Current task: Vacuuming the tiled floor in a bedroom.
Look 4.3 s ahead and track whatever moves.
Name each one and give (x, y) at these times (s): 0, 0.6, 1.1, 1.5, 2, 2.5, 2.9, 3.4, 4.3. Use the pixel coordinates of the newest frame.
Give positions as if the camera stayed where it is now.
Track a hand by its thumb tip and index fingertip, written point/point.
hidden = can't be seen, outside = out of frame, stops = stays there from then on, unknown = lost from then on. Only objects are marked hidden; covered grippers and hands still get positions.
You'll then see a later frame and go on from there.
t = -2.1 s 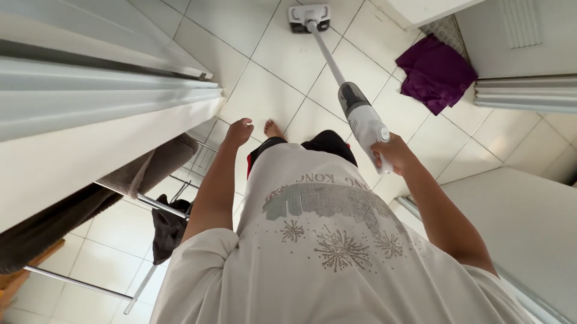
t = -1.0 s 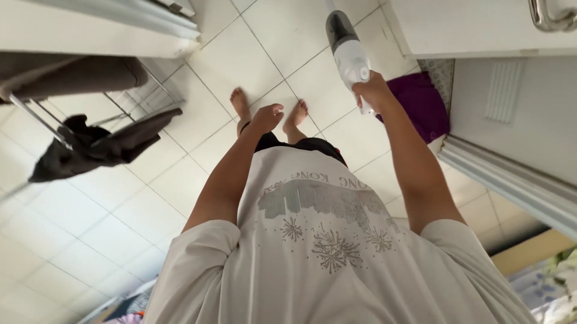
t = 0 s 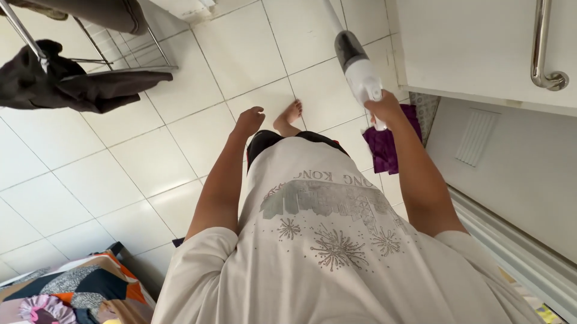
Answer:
white stick vacuum cleaner: (350, 50) (389, 152) (356, 130) (370, 113) (396, 197) (367, 156) (380, 162) (373, 182) (343, 186)
left hand: (263, 114)/(261, 109) (237, 139)/(235, 133) (236, 171)/(234, 164) (210, 200)/(208, 194) (243, 171)/(242, 164) (241, 181)/(239, 174) (230, 193)/(229, 186) (243, 179)/(242, 172) (234, 194)/(233, 187)
right hand: (367, 105)/(371, 97) (420, 207)/(423, 206) (373, 178)/(376, 174) (394, 156)/(397, 151) (429, 253)/(431, 249) (380, 203)/(381, 200) (406, 211)/(412, 214) (400, 237)/(402, 235) (379, 241)/(379, 234)

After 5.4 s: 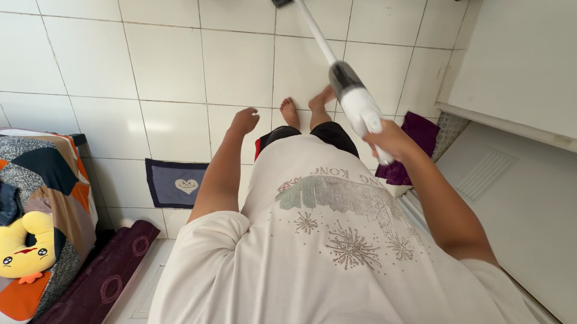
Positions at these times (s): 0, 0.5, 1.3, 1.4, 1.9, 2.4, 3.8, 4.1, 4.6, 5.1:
white stick vacuum cleaner: (345, 80) (337, 80) (335, 81) (355, 85) (442, 42) outside outside outside hidden hidden
left hand: (257, 116)/(255, 111) (264, 110)/(262, 105) (285, 105)/(284, 100) (282, 107)/(282, 102) (310, 64)/(308, 59) (337, 7)/(332, 3) outside outside outside outside
right hand: (364, 139)/(364, 136) (372, 135)/(373, 130) (374, 130)/(377, 122) (394, 136)/(395, 130) (452, 102)/(451, 97) outside outside outside unknown

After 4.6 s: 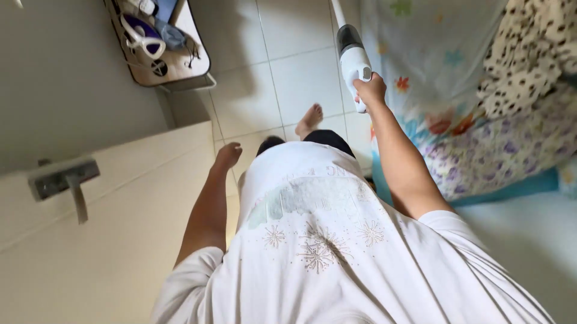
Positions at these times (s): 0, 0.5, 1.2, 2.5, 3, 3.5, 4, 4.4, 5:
white stick vacuum cleaner: (349, 40) outside outside outside outside outside outside outside outside
left hand: (241, 149)/(239, 144) (274, 80)/(273, 77) outside unknown
right hand: (356, 82)/(359, 79) outside outside outside outside outside outside outside outside

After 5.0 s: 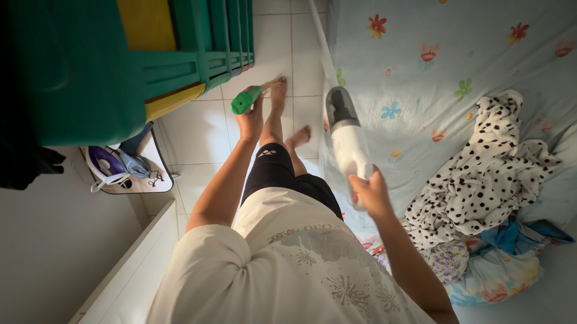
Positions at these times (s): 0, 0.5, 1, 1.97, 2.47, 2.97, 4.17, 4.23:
white stick vacuum cleaner: (341, 108) (357, 145) (329, 132) (341, 168) (339, 179) (337, 189) (297, 224) (295, 235)
small green-handled broom: (252, 96) (253, 94) (258, 76) hidden hidden hidden hidden hidden
left hand: (261, 94)/(260, 89) (261, 91)/(259, 86) (268, 75)/(265, 68) unknown
right hand: (352, 177)/(356, 169) (378, 220)/(379, 212) (349, 205)/(349, 196) (352, 234)/(357, 229) unknown

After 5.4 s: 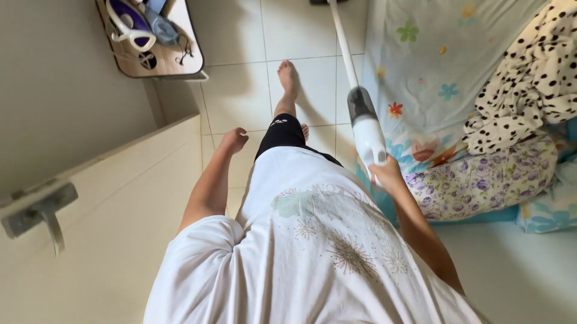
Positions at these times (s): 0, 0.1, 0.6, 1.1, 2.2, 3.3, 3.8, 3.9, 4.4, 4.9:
white stick vacuum cleaner: (362, 105) (358, 118) (328, 79) (291, 54) (275, 11) (284, 30) (309, 47) (303, 48) (282, 50) (279, 56)
left hand: (249, 137)/(246, 131) (247, 139)/(245, 134) (256, 146)/(254, 140) (244, 160)/(241, 156) (299, 125)/(297, 123) (301, 119)/(298, 117) (301, 137)/(296, 133) (300, 137)/(296, 132) (292, 134)/(290, 131) (292, 142)/(288, 139)
right hand: (370, 165)/(369, 159) (369, 174)/(369, 168) (346, 131)/(345, 128) (327, 103)/(328, 98) (322, 33)/(320, 25) (334, 49)/(333, 40) (362, 54)/(356, 45) (358, 55)/(353, 47) (338, 54)/(334, 45) (333, 62)/(325, 50)

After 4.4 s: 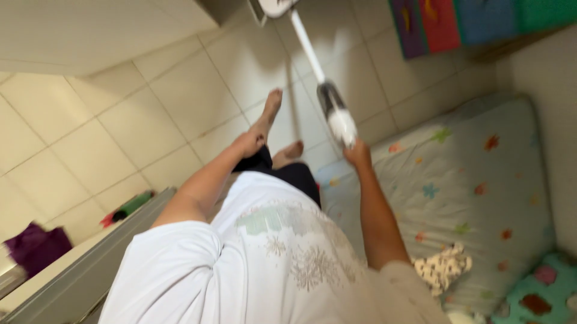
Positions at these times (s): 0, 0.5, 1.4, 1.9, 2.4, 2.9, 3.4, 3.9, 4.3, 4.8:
white stick vacuum cleaner: (330, 98) (325, 98) (348, 162) (322, 103) (342, 183) (302, 123) (259, 140) (220, 126) (234, 101) (173, 125)
left hand: (263, 142)/(264, 138) (256, 146)/(256, 140) (276, 144)/(277, 139) (247, 155)/(247, 149) (264, 133)/(265, 127) (238, 102)/(241, 97) (213, 87)/(217, 81) (174, 108)/(180, 104) (148, 83)/(154, 78) (137, 44)/(145, 41)
right hand: (347, 148)/(351, 140) (340, 147)/(346, 136) (360, 212)/(367, 201) (330, 154)/(341, 146) (355, 239)/(362, 233) (293, 173)/(299, 175) (233, 192)/(241, 192) (185, 158)/(194, 158) (195, 129)/(207, 132) (118, 157)/(136, 161)

